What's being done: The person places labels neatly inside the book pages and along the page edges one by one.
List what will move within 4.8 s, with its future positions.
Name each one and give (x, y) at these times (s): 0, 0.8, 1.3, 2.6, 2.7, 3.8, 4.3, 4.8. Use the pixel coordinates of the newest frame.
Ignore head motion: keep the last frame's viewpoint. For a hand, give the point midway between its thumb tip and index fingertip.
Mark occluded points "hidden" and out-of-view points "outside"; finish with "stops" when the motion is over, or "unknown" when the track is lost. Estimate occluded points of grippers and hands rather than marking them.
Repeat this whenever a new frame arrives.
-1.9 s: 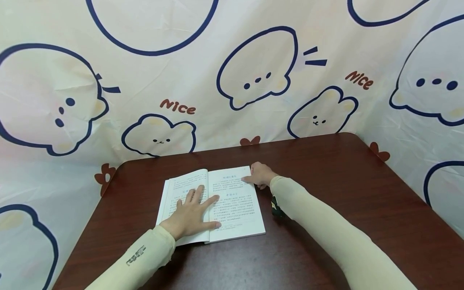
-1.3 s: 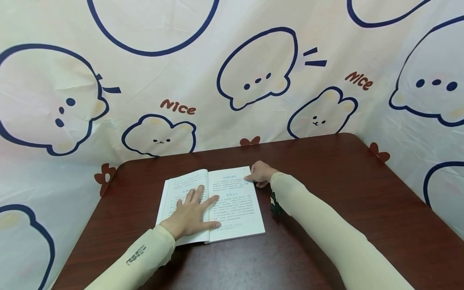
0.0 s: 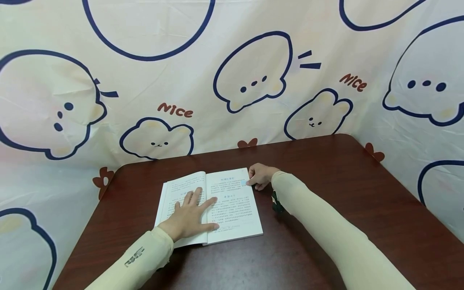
right hand: (244, 182) (241, 181) (243, 179) (246, 183) (246, 183) (263, 174) (272, 176) (279, 184)

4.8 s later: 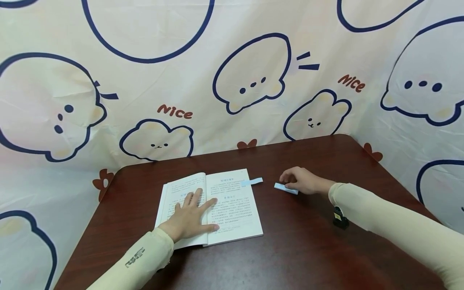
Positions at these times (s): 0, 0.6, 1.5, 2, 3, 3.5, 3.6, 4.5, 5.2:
light blue sticky label pad: (286, 188) (287, 191) (288, 193) (288, 194) (288, 194) (288, 194) (288, 193) (288, 199) (289, 198)
right hand: (278, 185) (280, 190) (283, 196) (282, 195) (283, 194) (280, 192) stops

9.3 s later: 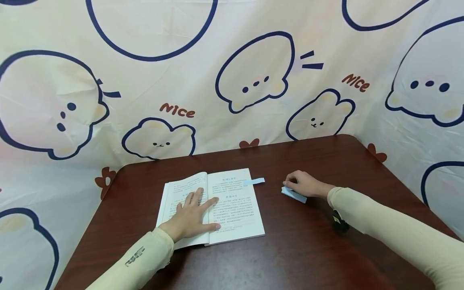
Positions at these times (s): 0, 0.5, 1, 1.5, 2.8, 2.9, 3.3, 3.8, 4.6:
light blue sticky label strip: hidden hidden (290, 188) (292, 181) (293, 173) (293, 173) (293, 177) (289, 179) (289, 178)
right hand: (280, 187) (281, 191) (282, 192) (282, 185) (286, 176) (286, 176) (284, 180) stops

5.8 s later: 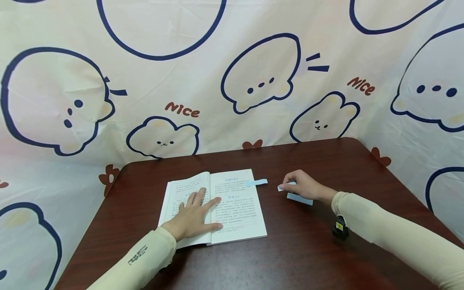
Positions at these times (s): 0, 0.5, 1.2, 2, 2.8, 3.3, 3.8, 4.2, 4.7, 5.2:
light blue sticky label strip: (286, 186) (279, 192) (272, 194) (264, 198) (257, 200) (256, 201) (255, 201) (254, 201) hidden hidden
right hand: (277, 189) (271, 195) (263, 198) (255, 203) (248, 204) (247, 204) (247, 205) (248, 204) stops

